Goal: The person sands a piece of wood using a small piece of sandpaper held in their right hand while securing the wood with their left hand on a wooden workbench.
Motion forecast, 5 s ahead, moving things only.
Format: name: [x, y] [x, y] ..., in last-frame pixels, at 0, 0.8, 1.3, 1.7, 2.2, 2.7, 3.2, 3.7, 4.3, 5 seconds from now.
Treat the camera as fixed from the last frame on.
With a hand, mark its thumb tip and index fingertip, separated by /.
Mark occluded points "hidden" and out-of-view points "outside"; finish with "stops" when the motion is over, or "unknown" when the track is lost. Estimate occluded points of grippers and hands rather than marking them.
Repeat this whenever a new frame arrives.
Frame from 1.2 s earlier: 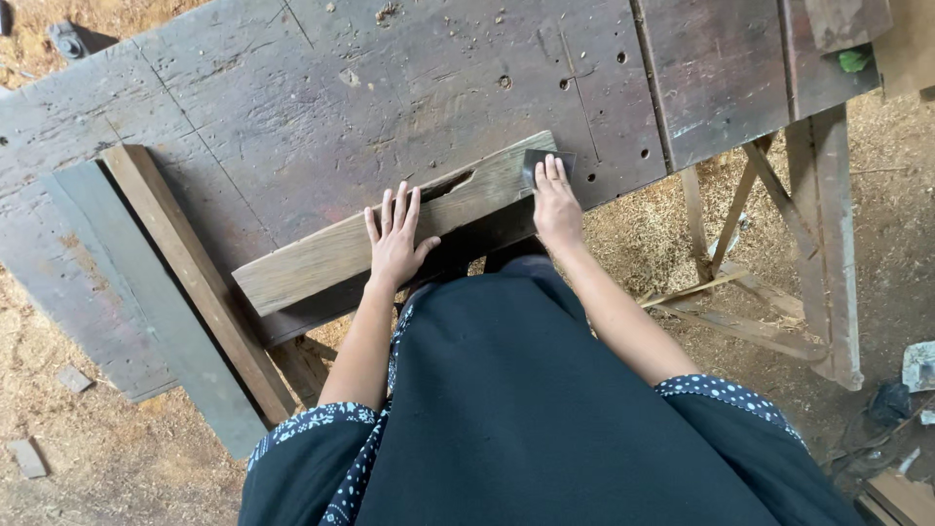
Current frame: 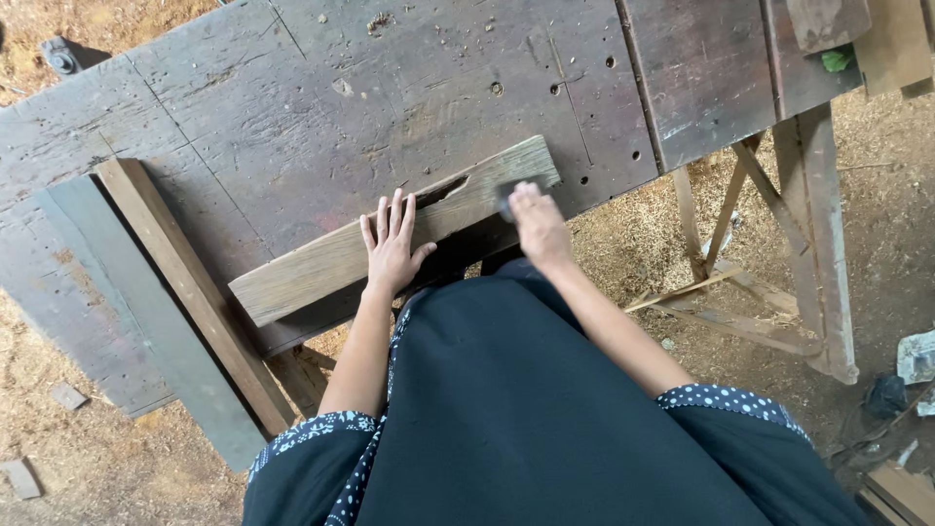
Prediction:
small dark sandpaper piece: [517, 202] [518, 177] [474, 208] [523, 179] [519, 172] [511, 168] [530, 159] [484, 196] [495, 200] [503, 211]
left hand: [435, 247]/[409, 197] [436, 246]/[423, 198] stops
right hand: [522, 213]/[520, 194] [510, 196]/[508, 172] [495, 213]/[485, 194] [526, 195]/[524, 174] [510, 195]/[504, 175] [513, 189]/[507, 170] [520, 181]/[521, 159] [502, 203]/[486, 186] [513, 203]/[502, 182] [516, 222]/[504, 205]

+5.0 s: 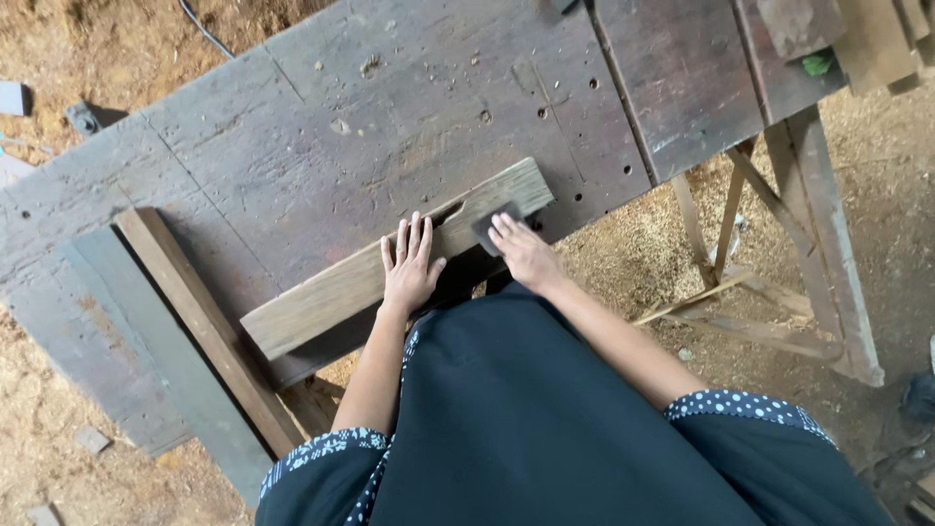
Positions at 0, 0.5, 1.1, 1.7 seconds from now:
small dark sandpaper piece: [498, 228] [537, 209] [503, 217] [473, 227]
right hand: [511, 238]/[499, 222] [527, 229]/[525, 210] [509, 228]/[500, 213] [497, 230]/[480, 221]

